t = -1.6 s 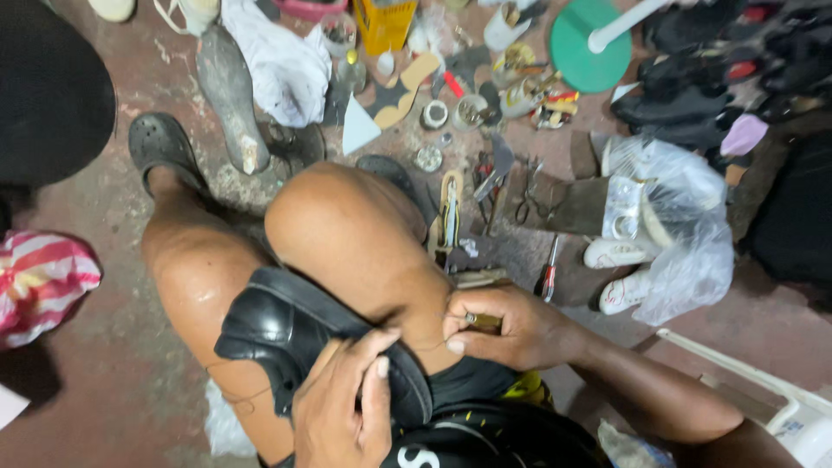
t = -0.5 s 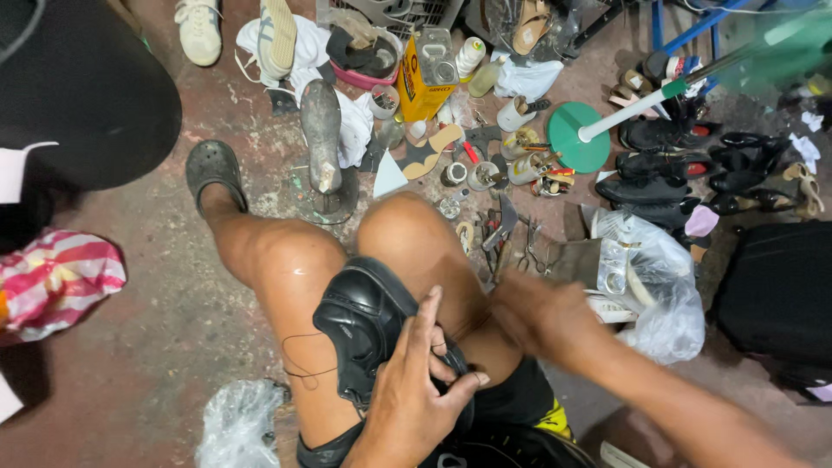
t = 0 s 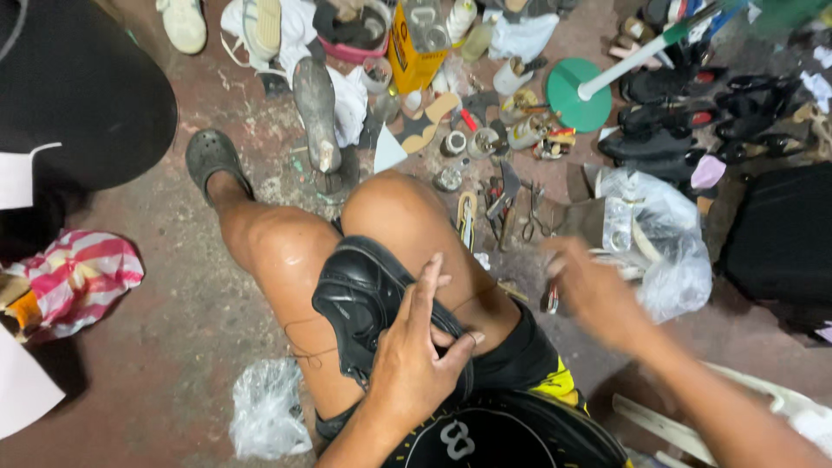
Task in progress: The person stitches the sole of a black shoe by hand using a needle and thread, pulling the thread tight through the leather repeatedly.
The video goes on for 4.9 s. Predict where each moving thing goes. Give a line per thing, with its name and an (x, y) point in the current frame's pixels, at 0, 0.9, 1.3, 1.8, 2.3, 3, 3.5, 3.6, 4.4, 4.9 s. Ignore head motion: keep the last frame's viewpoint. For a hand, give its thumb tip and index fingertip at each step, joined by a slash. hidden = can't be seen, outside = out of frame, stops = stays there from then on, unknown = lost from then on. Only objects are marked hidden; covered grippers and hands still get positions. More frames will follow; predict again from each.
black leather shoe: (374, 309) (403, 295) (387, 307) (389, 293) (386, 301) (392, 294) (383, 305) (382, 304) (390, 296) (382, 296)
wooden-handled stitching awl: hidden (487, 312) (477, 311) (477, 307) (496, 302) (485, 304) (509, 288) (510, 278) (466, 288) (459, 302)
black stitching thread: (307, 341) (311, 314) (273, 329) (279, 296) (278, 300) (299, 313) (474, 301) (477, 292) (481, 254) (488, 258)
left hand: (478, 337)/(430, 251) (393, 340)/(363, 349) (192, 324)/(169, 382) (380, 328)/(370, 317) (364, 336)/(354, 340) (381, 334)/(378, 319) (347, 331)/(340, 337) (348, 331)/(342, 338) (372, 336)/(373, 334) (379, 312)/(377, 302)
right hand: (567, 271)/(553, 247) (446, 342)/(452, 293) (442, 342)/(446, 298) (443, 340)/(444, 290) (485, 353)/(460, 264) (467, 342)/(472, 293) (491, 299)/(498, 297) (494, 284)/(501, 292) (440, 294)/(460, 305) (488, 307)/(460, 290)

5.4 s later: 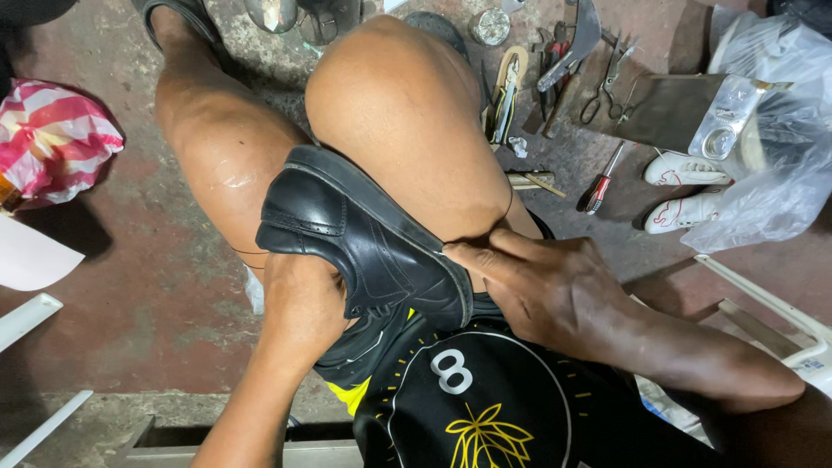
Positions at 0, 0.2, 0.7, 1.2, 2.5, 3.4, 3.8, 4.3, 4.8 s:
wooden-handled stitching awl: (449, 255) (449, 253) (458, 258) (448, 262) (502, 238) (452, 253) (448, 256) (447, 250) (535, 190)
black stitching thread: (504, 208) (504, 208) (504, 208) (504, 208) (253, 265) (252, 260) (252, 260) (248, 258) (481, 226)
left hand: (372, 261)/(364, 251) (362, 262)/(362, 256) (360, 266)/(361, 250) (367, 272)/(367, 253) (298, 318)/(290, 316) (385, 278)/(388, 257) (385, 272)/(375, 244) (361, 276)/(357, 277) (354, 269)/(347, 268)
right hand: (486, 281)/(450, 249) (496, 296)/(458, 243) (497, 256)/(463, 256) (461, 260)/(456, 247) (402, 360)/(366, 347) (466, 263)/(460, 250) (459, 259)/(457, 249) (454, 261)/(465, 236) (515, 214)/(575, 191)

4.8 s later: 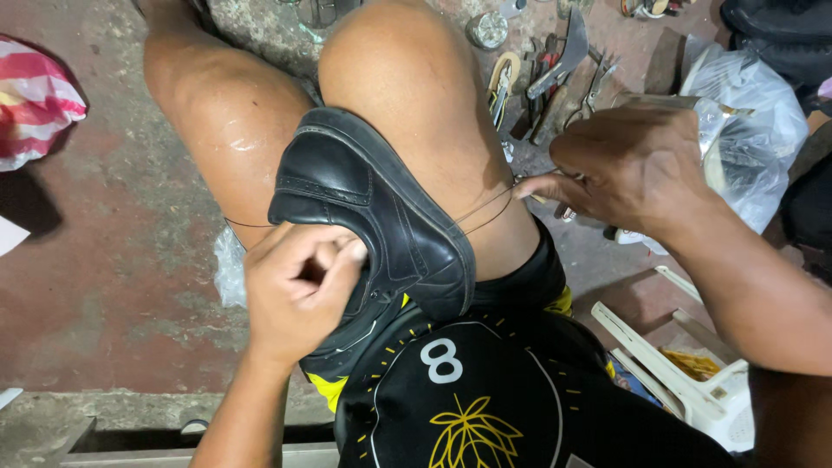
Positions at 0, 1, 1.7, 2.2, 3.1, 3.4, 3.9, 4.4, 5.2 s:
black leather shoe: (374, 211) (350, 202) (354, 210) (346, 209) (384, 218) (367, 218) (353, 227) (366, 220) (370, 223)
wooden-handled stitching awl: (539, 178) (517, 234) hidden hidden (491, 246) (478, 244) (464, 244) (481, 250) (533, 222)
black stitching thread: (486, 211) (470, 242) (489, 197) (481, 197) (311, 280) (496, 186) (256, 252) (498, 175) (475, 235)
left hand: (354, 248)/(347, 246) (431, 258)/(435, 217) (482, 273)/(436, 153) (481, 267)/(432, 143) (283, 284)/(285, 284) (352, 273)/(326, 264) (114, 244)/(97, 276) (356, 268)/(343, 261) (338, 281)/(339, 267)
right hand: (519, 201)/(579, 182) (491, 252)/(495, 246) (566, 140)/(577, 122) (540, 228)/(523, 195) (449, 275)/(458, 213) (430, 280)/(438, 214) (419, 273)/(427, 216) (447, 286)/(446, 189) (491, 238)/(500, 240)

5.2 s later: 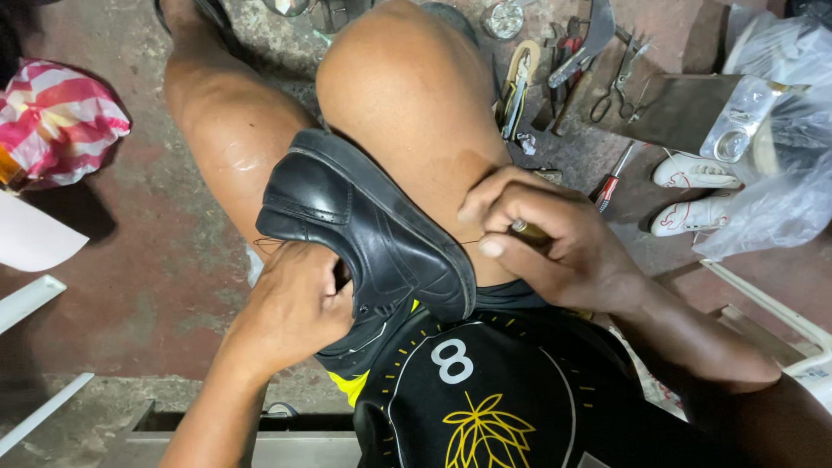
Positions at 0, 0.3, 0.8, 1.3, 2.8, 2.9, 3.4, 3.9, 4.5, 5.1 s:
black leather shoe: (370, 227) (364, 230) (367, 235) (361, 229) (366, 230) (361, 231) (366, 262) (371, 271) (358, 273) (357, 247)
wooden-handled stitching awl: (525, 230) (474, 232) (500, 230) (444, 245) (430, 255) (427, 251) (474, 247) (471, 247) (469, 252) (456, 248)
black stitching thread: (469, 242) (488, 175) (468, 216) (254, 247) (254, 247) (254, 247) (243, 276) (272, 285) (232, 293) (231, 268)
left hand: (340, 286)/(341, 272) (351, 278)/(357, 262) (342, 264)/(351, 258) (359, 250)/(362, 239) (351, 248)/(359, 216) (363, 263)/(362, 246) (187, 306)/(191, 294) (248, 317)/(252, 310) (334, 304)/(325, 289) (313, 268)/(316, 275)
right hand: (483, 246)/(495, 247) (450, 241)/(463, 259) (500, 200)/(476, 224) (484, 259)/(446, 234) (441, 255)/(444, 243) (438, 253)/(446, 239) (452, 257)/(453, 249) (453, 261)/(451, 254) (449, 266)/(448, 258) (450, 258)/(445, 250)

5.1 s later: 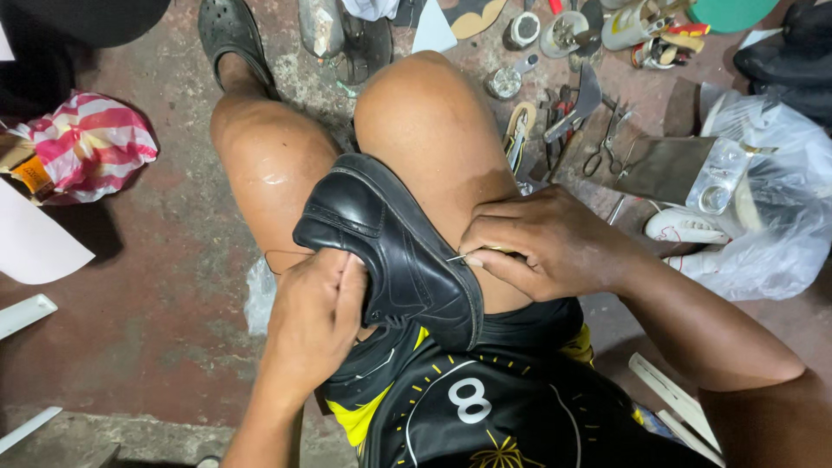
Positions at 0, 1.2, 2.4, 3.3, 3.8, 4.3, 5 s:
black leather shoe: (393, 250) (388, 251) (374, 228) (385, 222) (383, 231) (382, 228) (385, 246)
wooden-handled stitching awl: (484, 252) hidden (513, 241) (536, 256) hidden hidden (488, 271)
black stitching thread: (278, 257) (280, 255) (494, 245) (504, 261) (511, 233) (503, 200) (508, 204)
left hand: (353, 263)/(353, 272) (402, 276)/(405, 250) (479, 263)/(473, 247) (508, 292)/(482, 186) (512, 302)/(472, 189) (464, 283)/(467, 243) (354, 278)/(313, 307)
right hand: (478, 260)/(474, 254) (484, 278)/(469, 258) (504, 273)/(530, 247) (498, 275)/(497, 254) (769, 89)/(755, 92) (505, 261)/(483, 226) (436, 297)/(447, 240)

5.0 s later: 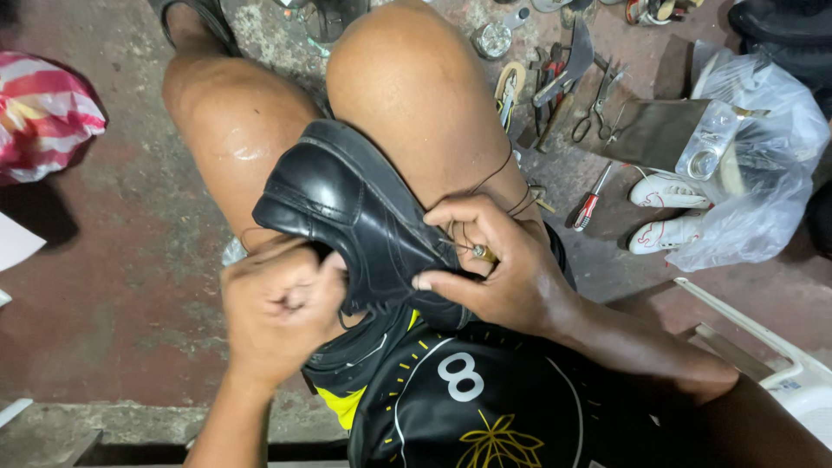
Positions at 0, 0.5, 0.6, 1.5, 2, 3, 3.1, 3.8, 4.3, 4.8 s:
black leather shoe: (367, 224) (370, 221) (380, 216) (384, 229) (394, 228) (373, 231) (374, 233) (371, 248) (370, 241) (369, 242)
wooden-handled stitching awl: (480, 252) (485, 246) (489, 246) (549, 222) (530, 252) (526, 237) (550, 225) (488, 219) (518, 203) (460, 241)
black stitching thread: (501, 175) (221, 230) (217, 239) (501, 249) (481, 240) (477, 247) (489, 238) (525, 166) (260, 239) (260, 239)
left hand: (332, 263)/(288, 298) (222, 255)/(213, 263) (309, 267)/(315, 257) (88, 248)/(102, 282) (327, 259)/(326, 233) (349, 269)/(339, 269) (356, 274)/(349, 266) (355, 282)/(366, 265) (358, 240)/(371, 225) (353, 242)/(365, 235)
right hand: (424, 281)/(435, 219) (427, 279)/(439, 214) (437, 279)/(444, 197) (550, 242)/(542, 227) (508, 273)/(503, 227) (509, 252)/(515, 239) (511, 238)/(523, 236) (459, 225)/(482, 243) (540, 200)/(512, 192) (502, 254)/(465, 230)

